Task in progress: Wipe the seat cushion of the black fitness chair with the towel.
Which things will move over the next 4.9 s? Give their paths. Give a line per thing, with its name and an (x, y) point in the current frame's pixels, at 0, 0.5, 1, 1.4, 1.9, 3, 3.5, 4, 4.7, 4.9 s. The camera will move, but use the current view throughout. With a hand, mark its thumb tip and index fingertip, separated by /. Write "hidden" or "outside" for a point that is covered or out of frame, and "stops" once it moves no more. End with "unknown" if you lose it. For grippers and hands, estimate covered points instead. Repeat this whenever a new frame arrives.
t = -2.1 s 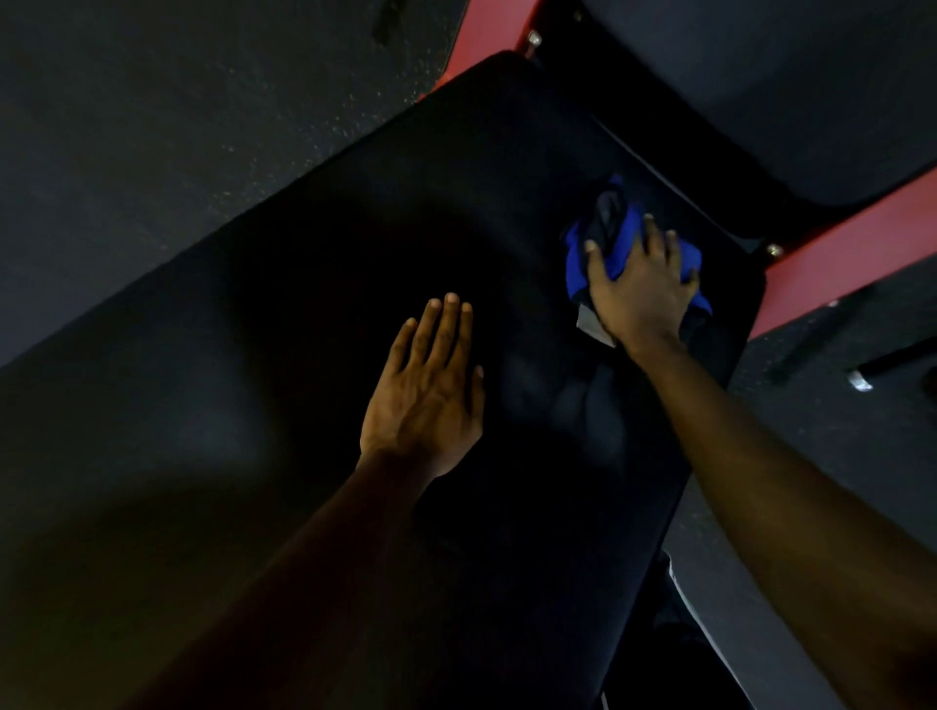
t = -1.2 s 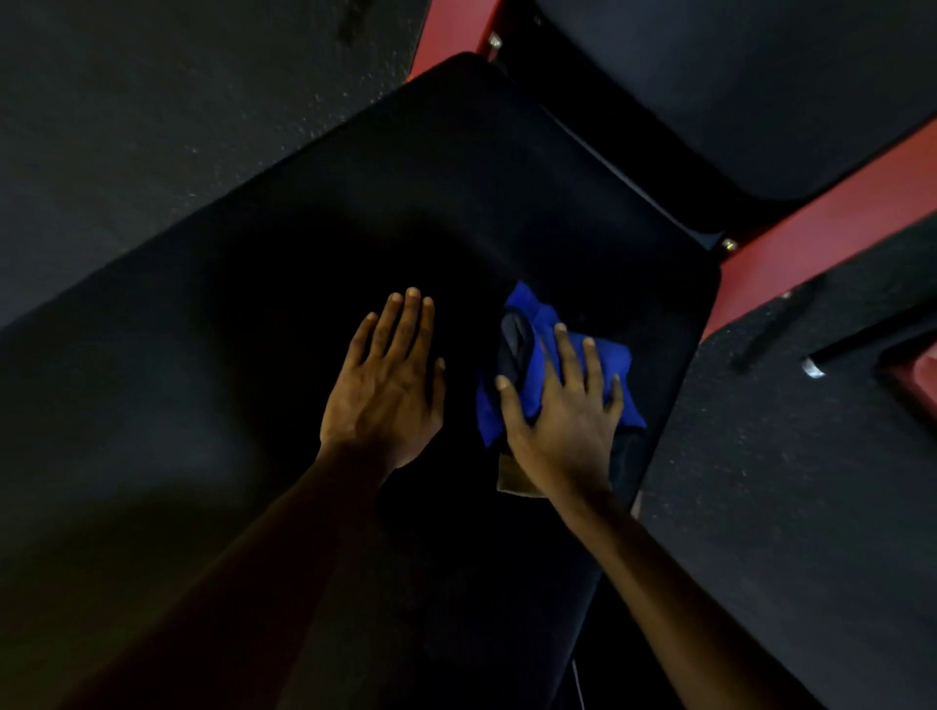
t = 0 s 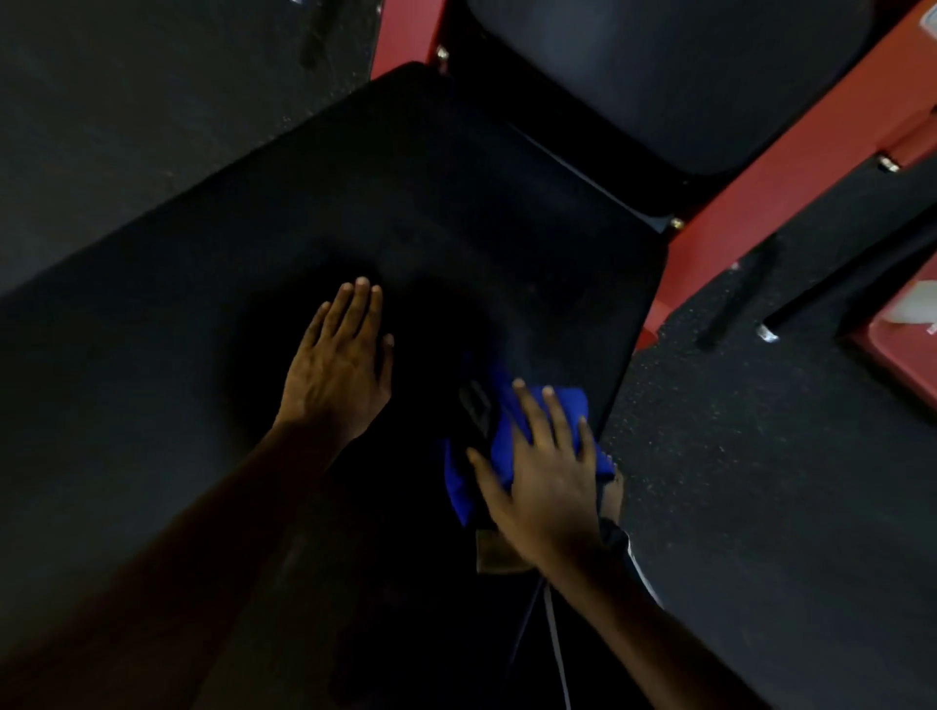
blue and grey towel: (520, 454) (539, 374) (543, 308) (478, 319) (385, 278) (424, 324) (442, 334) (547, 367) (487, 457) (461, 396)
left hand: (386, 339)/(365, 291) (406, 389)/(383, 332) (401, 386)/(376, 333) (336, 407)/(295, 349) (336, 402)/(283, 343) (334, 398)/(280, 341) (337, 398)/(284, 341) (337, 403)/(286, 345) (333, 518)/(286, 459) (337, 515)/(288, 455)
right hand: (472, 454)/(499, 401) (487, 385)/(519, 350) (505, 300)/(546, 282) (434, 316)/(480, 281) (334, 280)/(369, 242) (383, 323)/(398, 271) (406, 327)/(435, 275) (507, 363)/(540, 328) (423, 459)/(447, 406) (409, 409)/(439, 353)

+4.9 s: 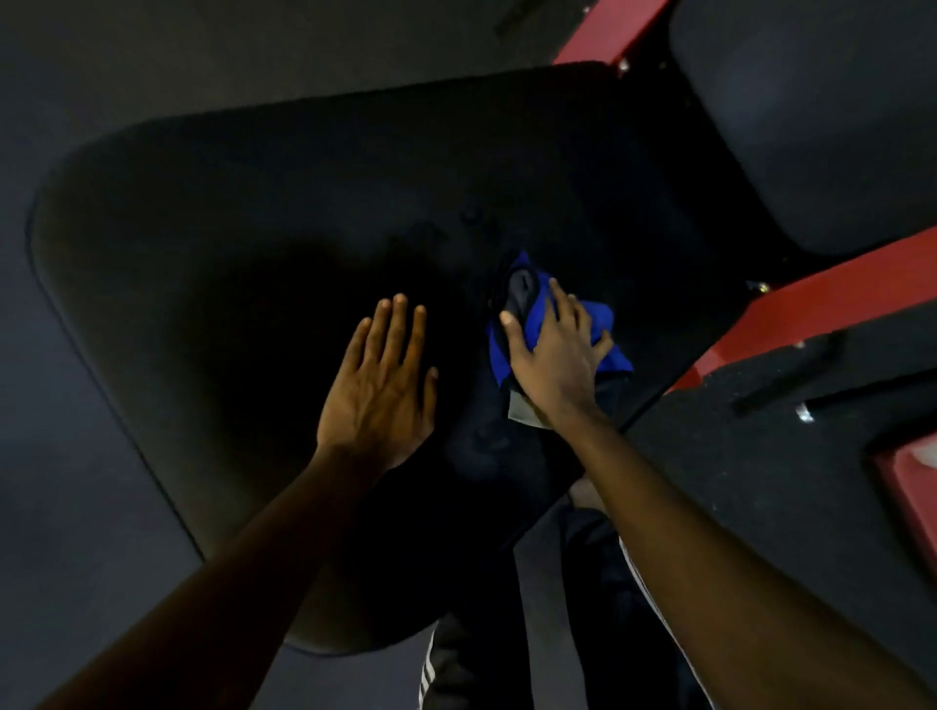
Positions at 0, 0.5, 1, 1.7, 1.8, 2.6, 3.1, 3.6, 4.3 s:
blue and grey towel: (548, 331) (542, 342) (549, 271) (488, 239) (484, 274) (464, 241) (442, 248) (454, 237) (518, 247)
right hand: (507, 320)/(542, 292) (560, 326)/(583, 329) (482, 312)/(497, 286) (455, 261)/(469, 196) (464, 311)/(459, 237) (427, 259)/(420, 212) (410, 260)/(384, 228) (411, 248)/(395, 205) (479, 236)/(490, 193)

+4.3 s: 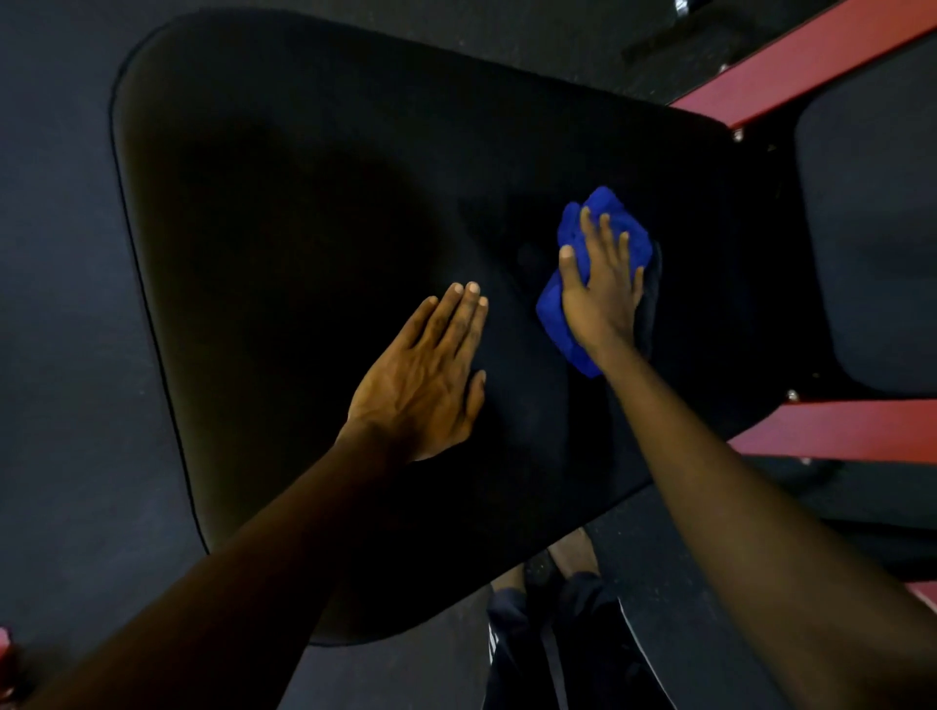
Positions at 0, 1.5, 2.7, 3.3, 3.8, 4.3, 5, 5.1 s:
blue and grey towel: (597, 278) (618, 471) (529, 520) (510, 552) (512, 528) (494, 482) (488, 375) (492, 345)
left hand: (484, 367)/(474, 291) (511, 476)/(500, 404) (447, 611)/(407, 505) (421, 642)/(375, 517) (394, 593)/(370, 497) (389, 574)/(366, 486) (382, 557)/(359, 470) (382, 556)/(360, 471)
right hand: (564, 253)/(588, 214) (599, 449)/(619, 403) (496, 515)/(500, 453) (480, 529)/(475, 479) (478, 518)/(473, 470) (452, 473)/(449, 421) (451, 357)/(434, 321) (457, 325)/(451, 287)

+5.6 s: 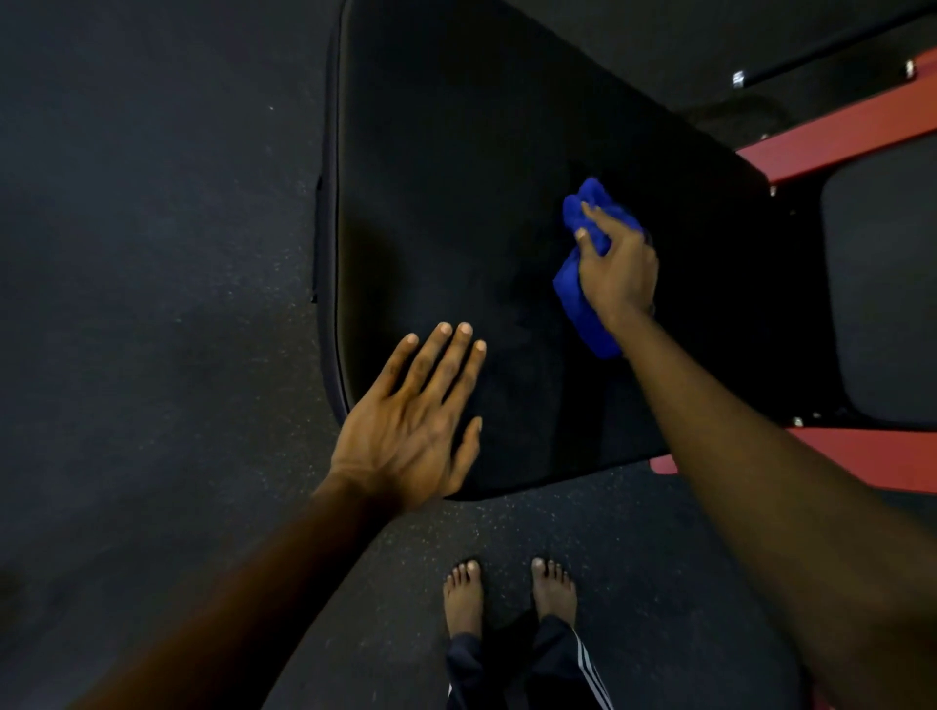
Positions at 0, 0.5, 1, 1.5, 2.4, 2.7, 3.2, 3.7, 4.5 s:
blue and grey towel: (597, 266) (530, 298) (542, 331) (593, 308) (575, 291) (574, 342) (585, 395) (581, 305) (655, 224)
left hand: (474, 417)/(468, 338) (470, 417)/(468, 339) (472, 418)/(466, 339) (470, 417)/(465, 340) (471, 417)/(467, 338) (471, 419)/(468, 340) (471, 419)/(467, 341) (486, 399)/(472, 330) (490, 382)/(473, 314)
right hand: (586, 233)/(591, 207) (500, 276)/(488, 246) (546, 302)/(597, 264) (615, 273)/(644, 255) (522, 277)/(553, 246) (522, 333)/(551, 283) (529, 421)/(557, 351) (533, 334)/(545, 275) (619, 204)/(648, 190)

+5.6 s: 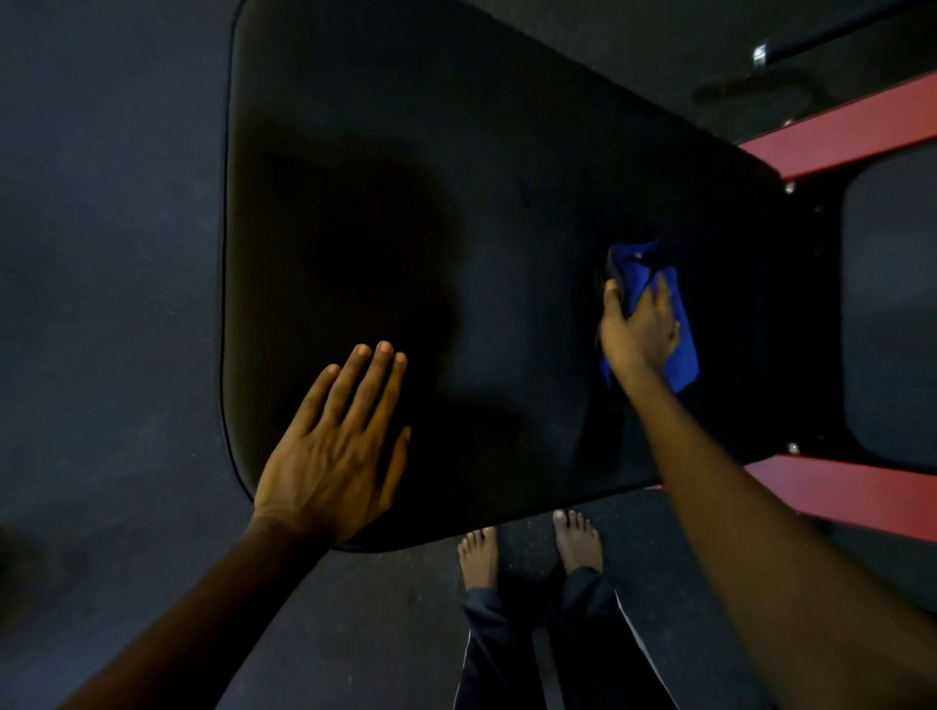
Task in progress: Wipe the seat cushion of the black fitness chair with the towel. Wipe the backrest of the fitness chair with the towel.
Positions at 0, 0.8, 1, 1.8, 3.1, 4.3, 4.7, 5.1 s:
blue and grey towel: (647, 318) (525, 454) (555, 468) (486, 510) (400, 520) hidden hidden hidden
left hand: (402, 430)/(387, 357) (402, 429)/(385, 356) (377, 449)/(378, 372) (355, 457)/(355, 375) (257, 447)/(269, 369) unknown
right hand: (615, 289)/(658, 283) (468, 436)/(521, 389) (507, 449)/(563, 418) (443, 484)/(488, 442) (360, 511)/(383, 455) unknown

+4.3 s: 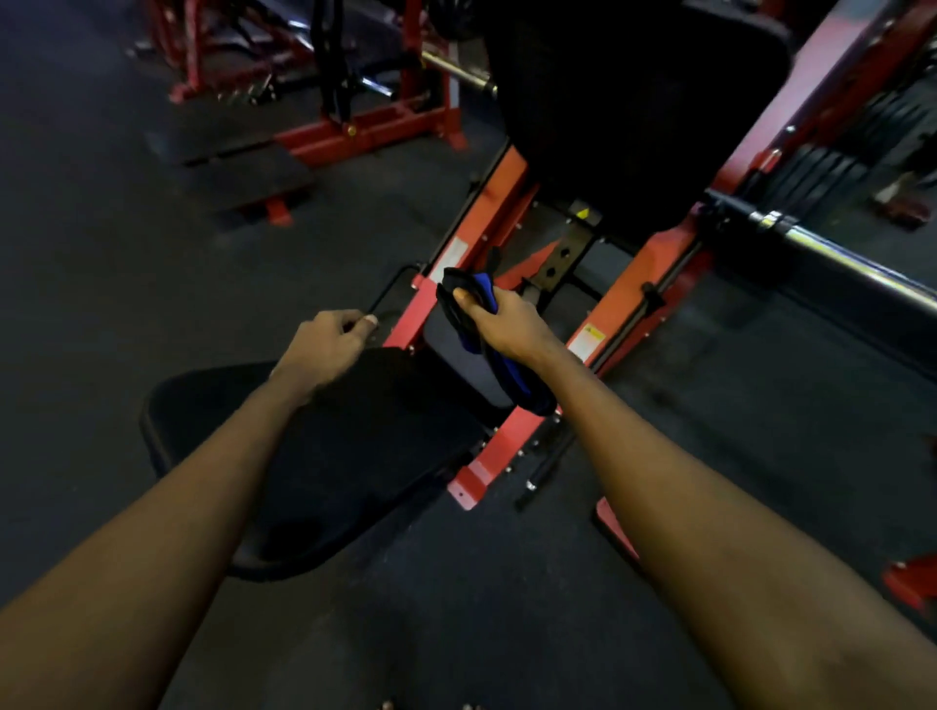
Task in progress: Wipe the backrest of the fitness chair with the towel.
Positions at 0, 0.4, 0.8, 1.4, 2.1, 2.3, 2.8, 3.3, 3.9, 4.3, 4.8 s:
blue and grey towel: (493, 340) (644, 280) (863, 378) outside hidden hidden hidden hidden hidden hidden hidden
left hand: (376, 311)/(382, 320) (492, 203)/(493, 228) (682, 269)/(663, 294) outside unknown
right hand: (463, 286)/(469, 305) (606, 207)/(603, 242) (853, 293)/(828, 329) outside unknown

